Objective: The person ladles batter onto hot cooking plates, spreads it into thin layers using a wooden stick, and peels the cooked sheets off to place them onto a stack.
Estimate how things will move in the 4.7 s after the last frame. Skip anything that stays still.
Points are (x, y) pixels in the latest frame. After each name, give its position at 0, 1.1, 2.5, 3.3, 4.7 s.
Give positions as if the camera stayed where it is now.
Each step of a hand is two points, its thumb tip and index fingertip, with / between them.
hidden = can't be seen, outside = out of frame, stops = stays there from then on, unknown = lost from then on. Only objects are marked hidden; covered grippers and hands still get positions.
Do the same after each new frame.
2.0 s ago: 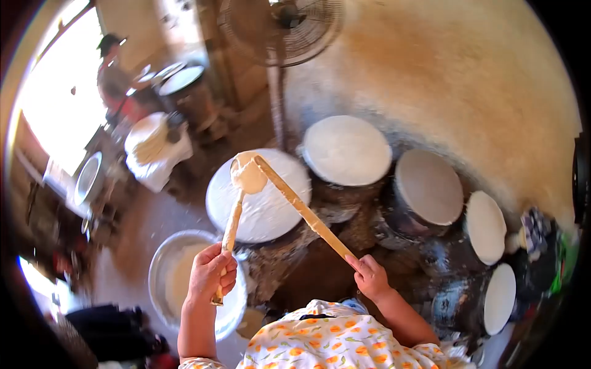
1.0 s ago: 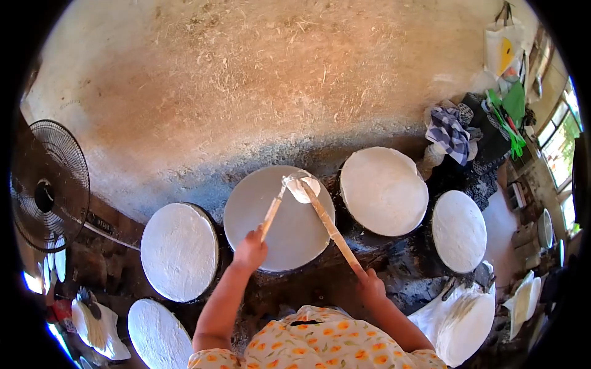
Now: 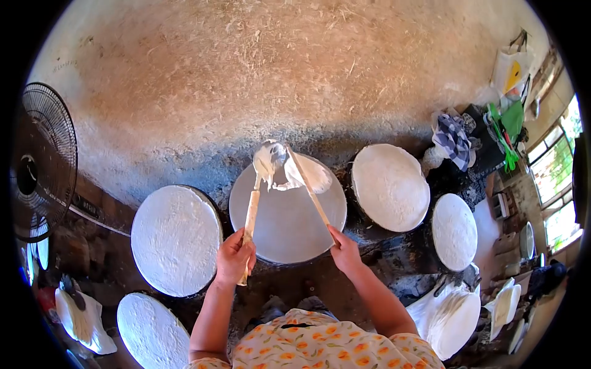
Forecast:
metal ladle with wooden handle: (254, 207) (225, 205) (221, 236) (246, 255) (223, 308)
long flat wooden stick: (312, 196) (302, 197) (287, 206) (297, 209) (282, 272)
left hand: (251, 244)/(254, 231) (219, 252)/(228, 244) (232, 278)/(235, 263) (260, 293)/(264, 292) (226, 343)/(231, 331)
right hand: (336, 246)/(331, 227) (327, 240)/(320, 222) (333, 221)/(320, 210) (344, 224)/(329, 216) (320, 311)/(307, 300)

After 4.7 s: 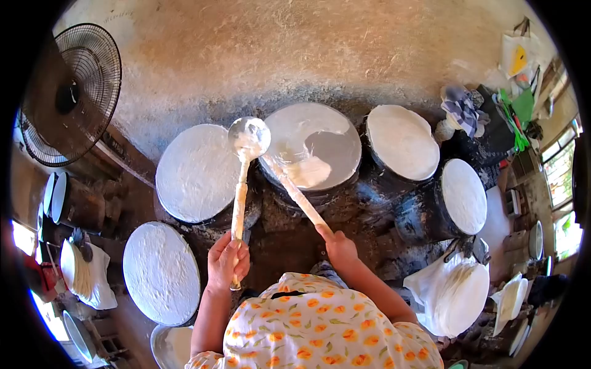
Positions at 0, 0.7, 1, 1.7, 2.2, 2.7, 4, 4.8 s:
metal ladle with wooden handle: (240, 199) (282, 164) (294, 154) (302, 146) (314, 142) (320, 147) (309, 167) (291, 156)
long flat wooden stick: (298, 196) (335, 191) (353, 179) (336, 132) (354, 141) (362, 159) (319, 175) (327, 197)
left hand: (234, 240)/(242, 230) (256, 217)/(263, 221) (263, 208)/(270, 201) (270, 206)/(275, 201) (276, 200)/(281, 193) (282, 202)/(285, 207) (274, 212)/(278, 215) (255, 211)/(266, 203)
right hand: (332, 243)/(320, 227) (356, 237)/(352, 223) (373, 225)/(367, 211) (362, 167)/(355, 154) (371, 180)/(369, 161) (371, 197)/(368, 178) (353, 224)/(343, 203) (368, 232)/(356, 217)

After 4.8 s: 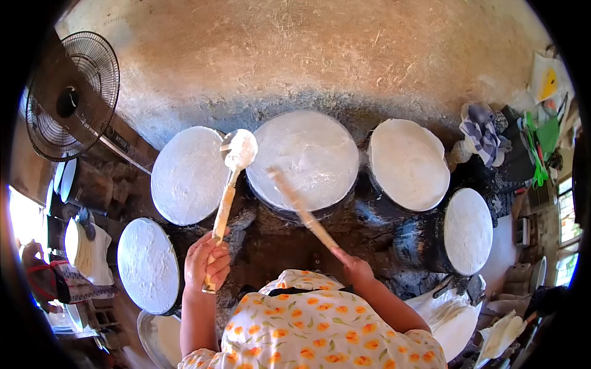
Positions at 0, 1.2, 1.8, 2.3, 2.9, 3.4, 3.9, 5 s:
metal ladle with wooden handle: (225, 207) (168, 355) (201, 348) (194, 338) (192, 329) stops
long flat wooden stick: (309, 220) (212, 195) (195, 191) (279, 212) (411, 238) (431, 270) (429, 260) outside
thin round white pancake: (409, 165) (409, 165) (409, 165) (409, 165) (409, 165) (423, 171) (409, 163) (477, 344)
left hand: (212, 240)/(226, 231) (175, 365)/(177, 364) (203, 351)/(204, 353) (193, 329)/(195, 330) (263, 284)/(265, 284) (391, 221)/(391, 213) (415, 183)/(416, 180) (485, 317)/(486, 317)
right hand: (348, 264)/(337, 246) (239, 216)/(229, 200) (216, 212)/(214, 202) (300, 252)/(286, 234) (398, 290)/(410, 268) (421, 306)/(432, 286) (415, 310)/(425, 293) outside

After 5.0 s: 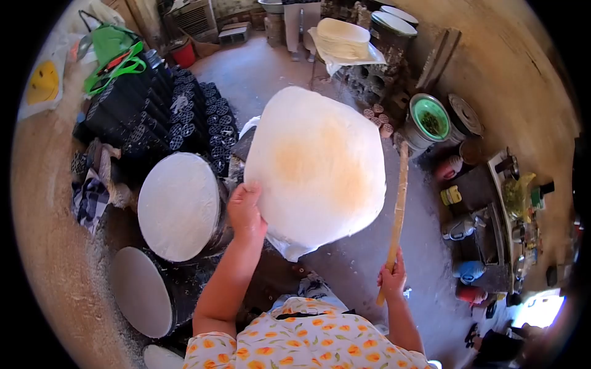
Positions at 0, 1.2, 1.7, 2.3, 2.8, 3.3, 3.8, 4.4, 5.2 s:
long flat wooden stick: (397, 220) (186, 221) (179, 224) (171, 308) outside outside outside outside outside
left hand: (258, 186)/(260, 180) outside outside (381, 368)/(378, 368) outside outside outside unknown
right hand: (383, 269)/(398, 247) (233, 228)/(212, 221) (212, 236)/(202, 226) (214, 297)/(193, 304) outside outside outside outside outside

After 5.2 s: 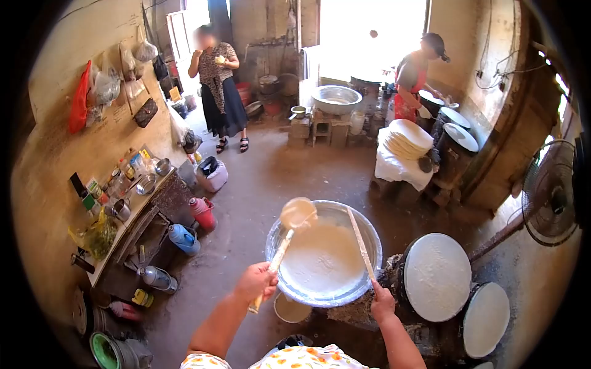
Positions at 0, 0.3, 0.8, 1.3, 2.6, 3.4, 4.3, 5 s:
metal ladle with wooden handle: (280, 252) (289, 268) (304, 274) (315, 289) (489, 363) hidden hidden hidden
long flat wooden stick: (363, 251) (352, 278) (398, 312) (426, 331) outside hidden hidden hidden
left hand: (277, 272)/(278, 271) (282, 279)/(283, 283) (292, 294)/(298, 293) (305, 304)/(309, 305) outside unknown
right hand: (377, 297)/(373, 281) (361, 304)/(357, 293) (394, 354)/(400, 332) outside/(415, 361) outside unknown

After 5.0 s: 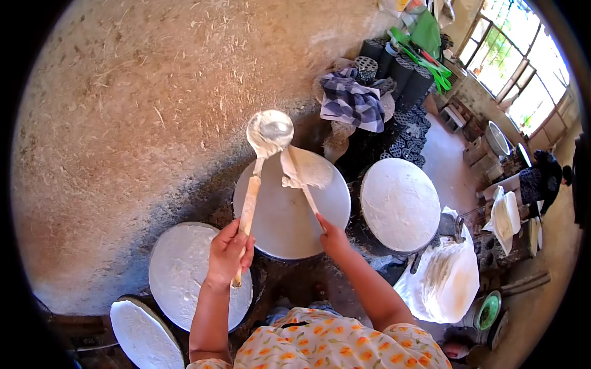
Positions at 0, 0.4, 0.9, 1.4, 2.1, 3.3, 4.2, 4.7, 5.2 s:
metal ladle with wooden handle: (252, 194) (251, 203) (225, 207) (219, 221) (238, 242) (267, 289) (221, 333) (231, 326) (259, 304)
long flat wooden stick: (307, 191) (309, 211) (287, 218) (288, 219) (301, 210) (338, 211) (316, 266) (335, 257) (336, 259)
left hand: (244, 233)/(251, 219) (247, 243)/(252, 229) (225, 250)/(231, 242) (224, 266)/(230, 262) (239, 280)/(247, 270) (280, 323)/(280, 308) (226, 361)/(232, 349) (233, 352)/(241, 351) (258, 336)/(265, 329)
right hand: (326, 236)/(321, 216) (339, 249)/(328, 232) (333, 260)/(318, 245) (344, 255)/(328, 242) (341, 228)/(325, 216) (367, 231)/(355, 219) (338, 304)/(329, 292) (359, 302)/(350, 288) (365, 294)/(365, 291)

